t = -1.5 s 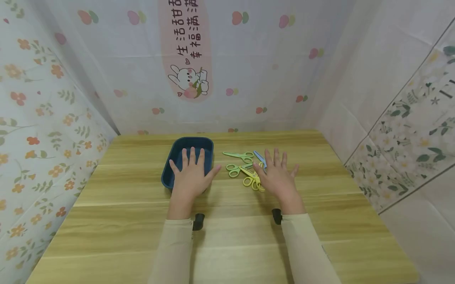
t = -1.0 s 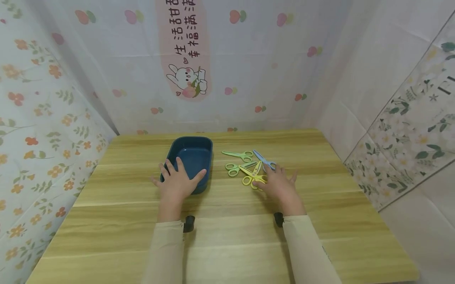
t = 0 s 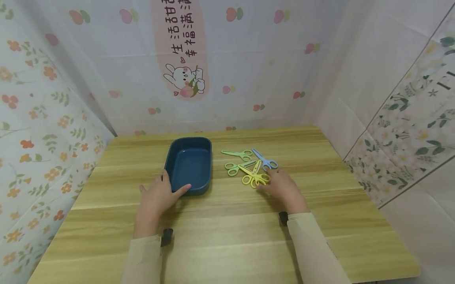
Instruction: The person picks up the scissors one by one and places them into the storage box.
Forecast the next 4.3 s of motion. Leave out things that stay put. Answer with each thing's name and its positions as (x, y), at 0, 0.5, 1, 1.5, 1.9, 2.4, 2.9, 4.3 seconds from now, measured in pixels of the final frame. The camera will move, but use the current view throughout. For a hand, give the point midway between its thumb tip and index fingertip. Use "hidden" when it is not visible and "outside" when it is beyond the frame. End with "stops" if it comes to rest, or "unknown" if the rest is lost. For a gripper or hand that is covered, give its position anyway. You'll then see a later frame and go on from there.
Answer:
dark blue storage box: (189, 166) (194, 169) (200, 172) stops
yellow scissors: (253, 175) (253, 175) (253, 175) (253, 175) (253, 175) (253, 175) (257, 173) (246, 152)
left hand: (179, 178) (183, 183) (188, 183) (186, 181) stops
right hand: (264, 177) (266, 181) (264, 178) (262, 178) (263, 179) (263, 185) (265, 183) (252, 162)

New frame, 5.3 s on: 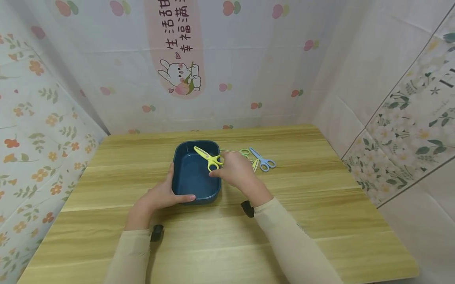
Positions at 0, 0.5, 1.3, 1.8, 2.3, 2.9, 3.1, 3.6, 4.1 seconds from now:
yellow scissors: (209, 158) (204, 167) (198, 182) (200, 186) stops
right hand: (217, 165) (211, 173) (204, 187) (204, 176) (209, 163) (224, 157) (233, 153) (254, 151) (267, 156)

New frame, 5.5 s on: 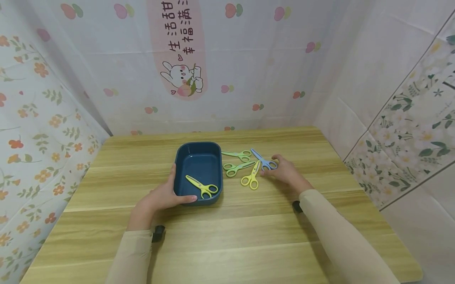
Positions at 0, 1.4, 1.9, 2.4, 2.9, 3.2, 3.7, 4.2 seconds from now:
light blue scissors: (264, 161) (265, 161) (265, 161) (265, 152) (255, 142) (246, 140) (224, 141) (209, 156)
right hand: (269, 165) (273, 167) (272, 168) (272, 157) (260, 149) (251, 147) (230, 152) (216, 161)

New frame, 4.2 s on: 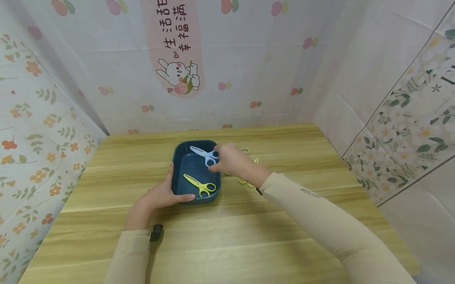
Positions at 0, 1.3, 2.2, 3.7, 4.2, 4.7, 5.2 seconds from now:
light blue scissors: (206, 155) (198, 178) stops
yellow scissors: (248, 181) (248, 181) (248, 181) (248, 181) (251, 172) (263, 171) (271, 171)
right hand: (214, 159) (208, 172) (212, 166) (239, 179) (243, 187) (259, 186) (274, 178)

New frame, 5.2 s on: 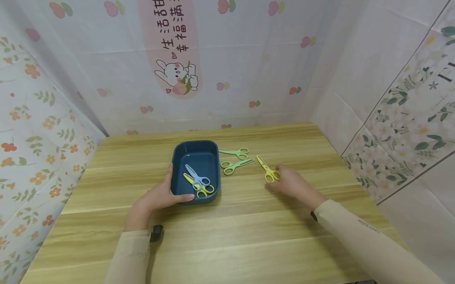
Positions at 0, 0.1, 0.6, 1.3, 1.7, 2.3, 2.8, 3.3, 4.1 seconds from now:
yellow scissors: (268, 170) (269, 170) (268, 170) (267, 169) (266, 162) (253, 148) (234, 145) (215, 146) (203, 166)
right hand: (273, 178) (275, 179) (275, 183) (275, 182) (275, 171) (262, 155) (242, 153) (222, 154) (209, 175)

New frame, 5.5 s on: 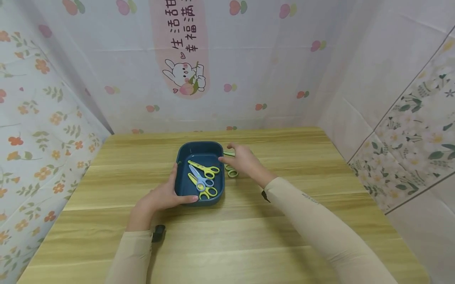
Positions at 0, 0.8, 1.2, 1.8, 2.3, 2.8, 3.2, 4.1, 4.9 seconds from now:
light green scissors: (232, 170) (234, 168) (237, 171) (248, 173) (261, 171) (267, 169) (267, 169) (271, 169) (272, 159)
right hand: (225, 152) (232, 171) (236, 176) (245, 183) (261, 185) (274, 177) (278, 173) (281, 177) (283, 161)

